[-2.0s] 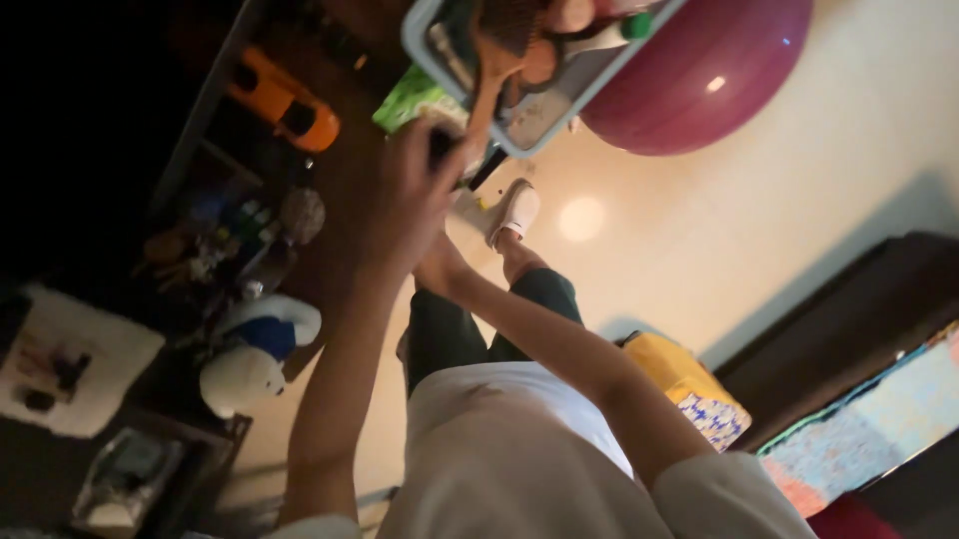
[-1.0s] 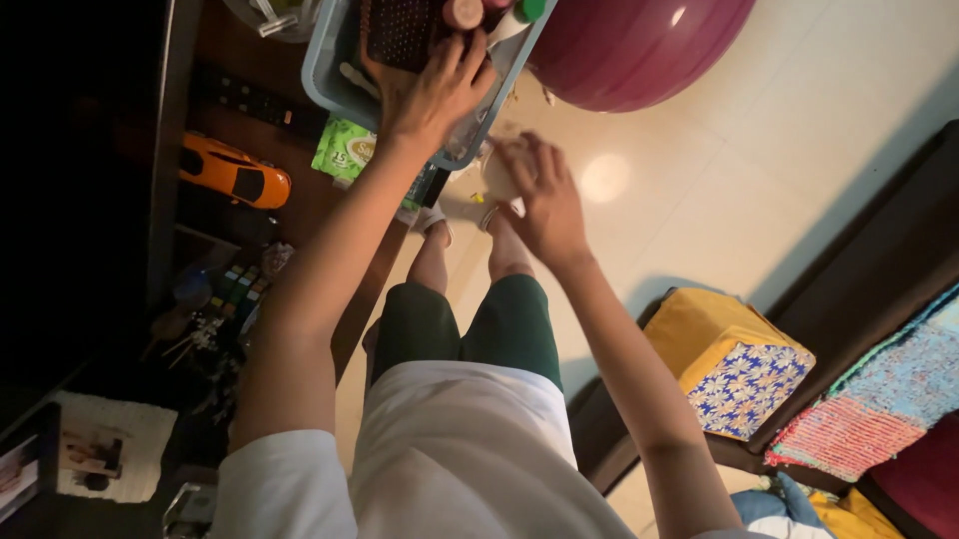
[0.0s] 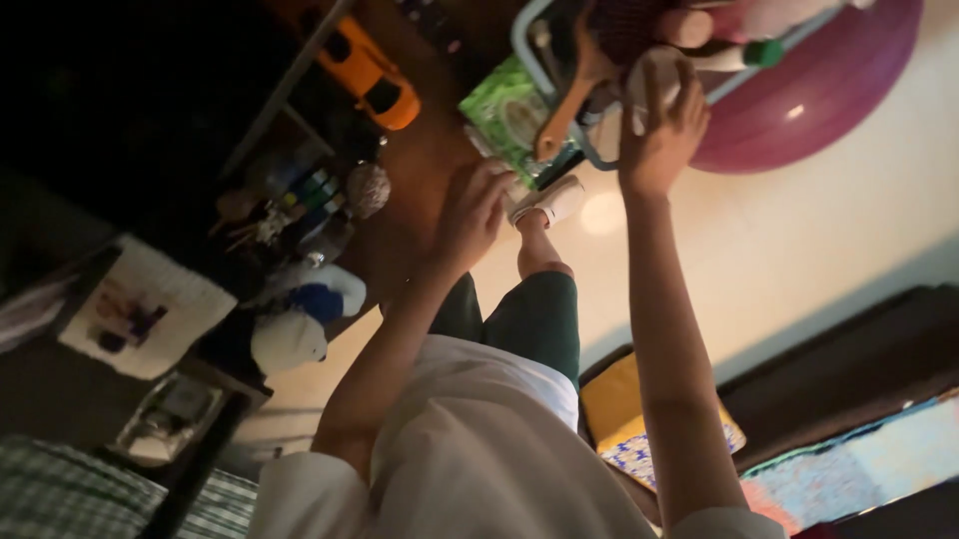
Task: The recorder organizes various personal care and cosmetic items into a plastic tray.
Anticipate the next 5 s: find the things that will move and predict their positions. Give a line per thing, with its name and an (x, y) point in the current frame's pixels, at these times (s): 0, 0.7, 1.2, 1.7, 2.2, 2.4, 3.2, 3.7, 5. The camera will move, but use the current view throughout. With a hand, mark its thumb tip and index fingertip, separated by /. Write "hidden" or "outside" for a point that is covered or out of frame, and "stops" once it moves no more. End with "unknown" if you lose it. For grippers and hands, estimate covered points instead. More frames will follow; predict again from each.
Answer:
wooden paddle hairbrush: (595, 60) (595, 60) (595, 60) (595, 60) (595, 60) (595, 60) (595, 60) (595, 60) (558, 56)
round jar with cream lid: (655, 78) (638, 123) stops
clear glass perfume bottle: (319, 252) (319, 252) (319, 252) (319, 252) (319, 252) (308, 218) (486, 208) (635, 200) (666, 186)
left hand: (499, 196)/(511, 173) (475, 240)/(478, 234) (385, 255)/(386, 238) (384, 262)/(382, 247) (370, 252)/(361, 224) (368, 214)/(356, 181) (385, 259)/(394, 223) (585, 146)/(599, 141) (554, 124)/(553, 124)
right hand: (627, 86)/(654, 54) (456, 240)/(440, 223) (361, 177)/(364, 146) (330, 122)/(328, 107) (323, 146)/(308, 108) (349, 156)/(352, 112) (403, 271)/(407, 231) (597, 200)/(655, 170) (608, 179)/(665, 148)

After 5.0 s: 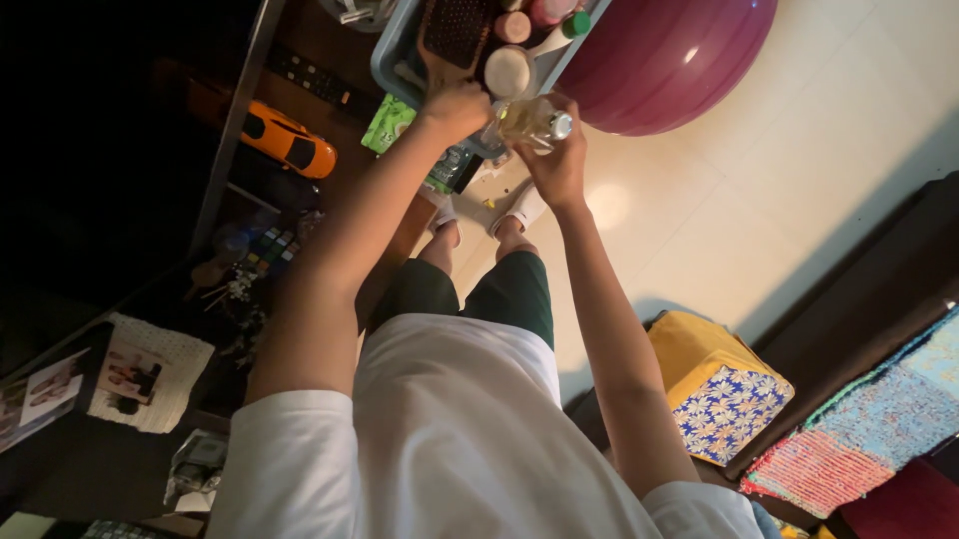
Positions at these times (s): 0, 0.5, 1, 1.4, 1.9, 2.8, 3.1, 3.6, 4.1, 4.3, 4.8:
wooden paddle hairbrush: (450, 52) (449, 52) (455, 53) (460, 53) (459, 58) (468, 63) (466, 63) (466, 48) (462, 60) (460, 61) (454, 65)
clear glass perfume bottle: (533, 123) (532, 119) (506, 123) (505, 123) (508, 126) (509, 128) (503, 126) (509, 126) (497, 119) (492, 118) (494, 127)
left hand: (472, 115)/(473, 116) (470, 109)/(480, 104) (445, 118)/(444, 120) (471, 138)/(468, 120) (467, 136)/(474, 111) (459, 130)/(465, 121) (467, 132)/(467, 125) (472, 104)/(473, 102) (456, 129)/(457, 128) (449, 123)/(458, 122) (459, 131)/(477, 122)
right hand: (503, 139)/(541, 95) (501, 137)/(536, 92) (498, 142)/(513, 99) (495, 144)/(515, 97) (495, 140)/(512, 96) (488, 141)/(507, 98) (494, 133)/(508, 99) (501, 138)/(508, 111) (502, 129)/(508, 102) (501, 128)/(509, 97) (495, 130)/(504, 104)

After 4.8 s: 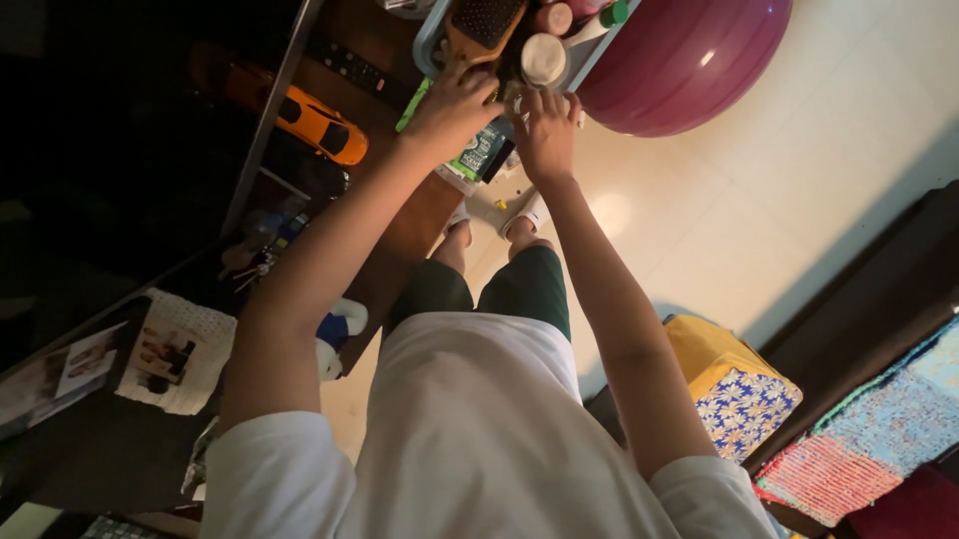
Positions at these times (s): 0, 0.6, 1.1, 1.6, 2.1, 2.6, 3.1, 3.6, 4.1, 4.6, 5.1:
wooden paddle hairbrush: (477, 39) (447, 79) (447, 79) (447, 79) (447, 79) (447, 79) (447, 79) (447, 79) (447, 79) (447, 79) (385, 27)
clear glass perfume bottle: (515, 102) (536, 103) (457, 92) stops
green sachet: (468, 147) (468, 147) (468, 147) (468, 147) (468, 147) (468, 147) (468, 147) (334, 131) (357, 172) (334, 112) outside
left hand: (475, 114)/(494, 105) (510, 146)/(511, 132) (412, 221)/(411, 222) (400, 229)/(382, 208) (399, 208)/(394, 194) (413, 222)/(417, 209) (345, 128)/(308, 111) (299, 124)/(296, 124) (311, 166)/(308, 160) (323, 136)/(318, 128) (299, 26)/(291, 22)
right hand: (513, 113)/(523, 87) (522, 117)/(537, 75) (416, 209)/(425, 206) (423, 197)/(430, 193) (416, 213)/(409, 204) (419, 207)/(416, 209) (440, 199)/(437, 193) (404, 166)/(424, 151) (399, 178)/(408, 165) (401, 79)/(402, 82) (359, 91)/(353, 100)

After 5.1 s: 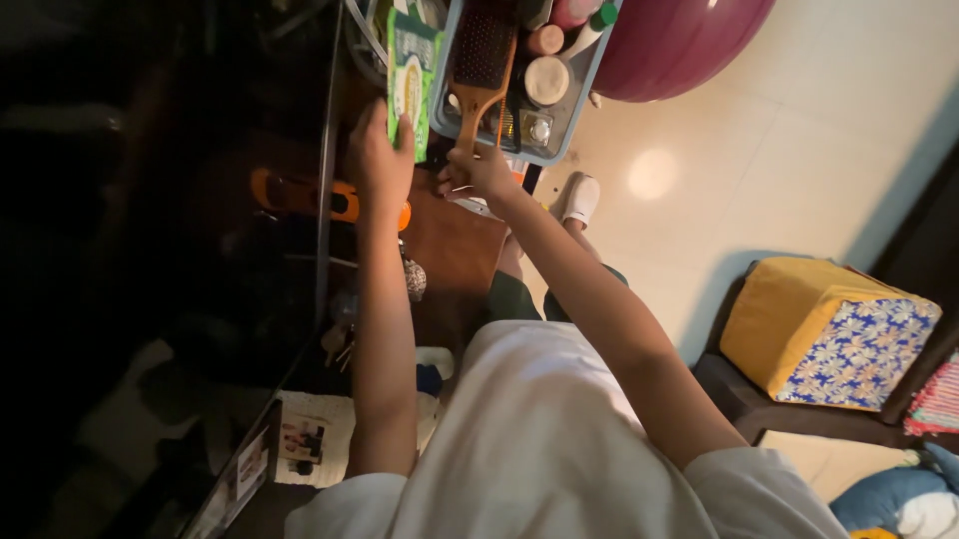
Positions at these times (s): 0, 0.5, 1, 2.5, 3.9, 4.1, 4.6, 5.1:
wooden paddle hairbrush: (478, 87) (506, 65) (524, 60) (518, 62) (493, 82) stops
green sachet: (411, 82) (453, 34) outside (474, 9) (465, 48) stops
small white packet: (488, 170) (488, 170) (488, 170) (488, 170) (488, 170) (498, 171) (451, 180) (465, 51)
left hand: (404, 117)/(394, 116) (441, 76)/(434, 58) (438, 58)/(444, 6) (468, 99)/(453, 101) (480, 175)/(474, 129) (481, 167)/(475, 127) (454, 184)/(441, 170) (468, 62)/(459, 23)
right hand: (453, 149)/(448, 159) (525, 129)/(512, 142) (524, 129)/(502, 141) (527, 123)/(507, 140) (536, 168)/(527, 175) (519, 193)/(519, 182) stops

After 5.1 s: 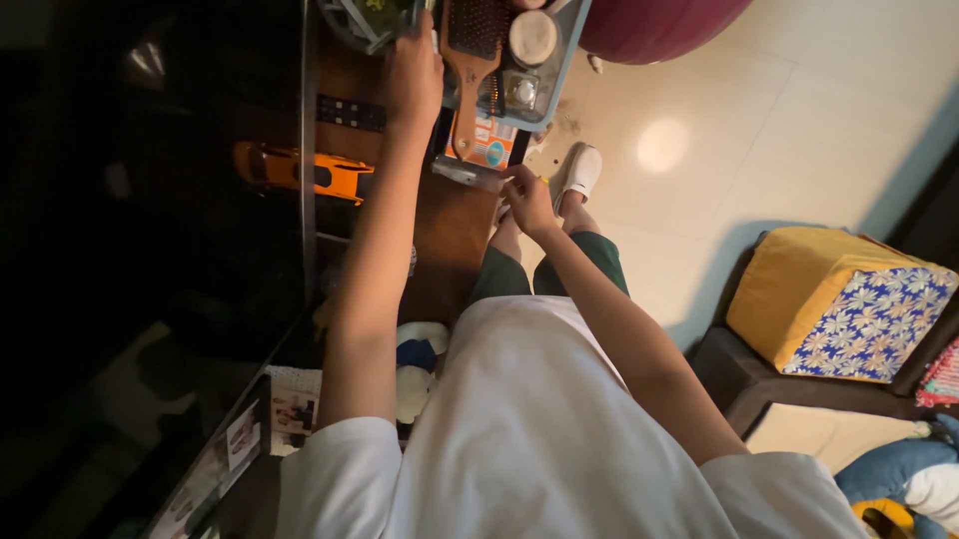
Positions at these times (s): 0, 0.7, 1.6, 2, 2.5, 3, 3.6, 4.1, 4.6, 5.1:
orange and white packet: (489, 144) (479, 138) (446, 87) (374, 32) (385, 27) (400, 24) (389, 22) outside (406, 7) (409, 17)
left hand: (438, 51)/(425, 11) (436, 79)/(411, 46) (413, 77)/(412, 49) (425, 94)/(409, 66) (417, 98)/(416, 88) (423, 97)/(418, 83) (424, 92)/(420, 70) (421, 89)/(412, 60) (423, 99)/(423, 71) (428, 94)/(427, 78)
right hand: (507, 185)/(501, 175) (479, 174)/(468, 142) (531, 77)/(519, 70) (437, 36)/(416, 12) (426, 31)/(408, 17) (432, 19)/(407, 13) (401, 2)/outside outside outside outside

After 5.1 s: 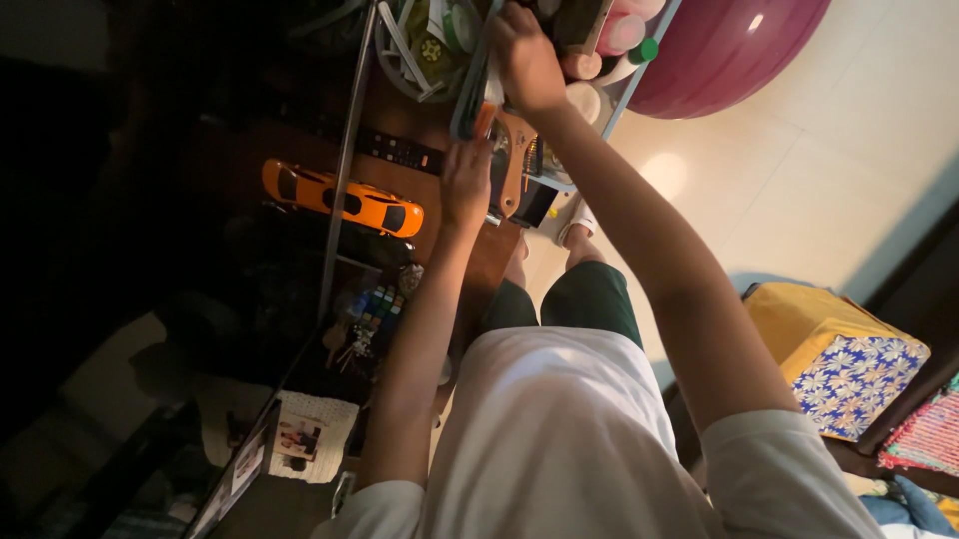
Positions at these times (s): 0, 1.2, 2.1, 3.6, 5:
wooden paddle hairbrush: (518, 130) (518, 130) (538, 133) (550, 124) (560, 125)
left hand: (488, 154)/(489, 140) (480, 151)/(481, 140) (486, 118)/(501, 69) (521, 146)/(522, 130) (525, 140)/(519, 134)
right hand: (492, 41)/(490, 31) (494, 64)/(486, 46) (505, 203)/(555, 151) (547, 213)/(570, 171) (554, 215)/(576, 169)

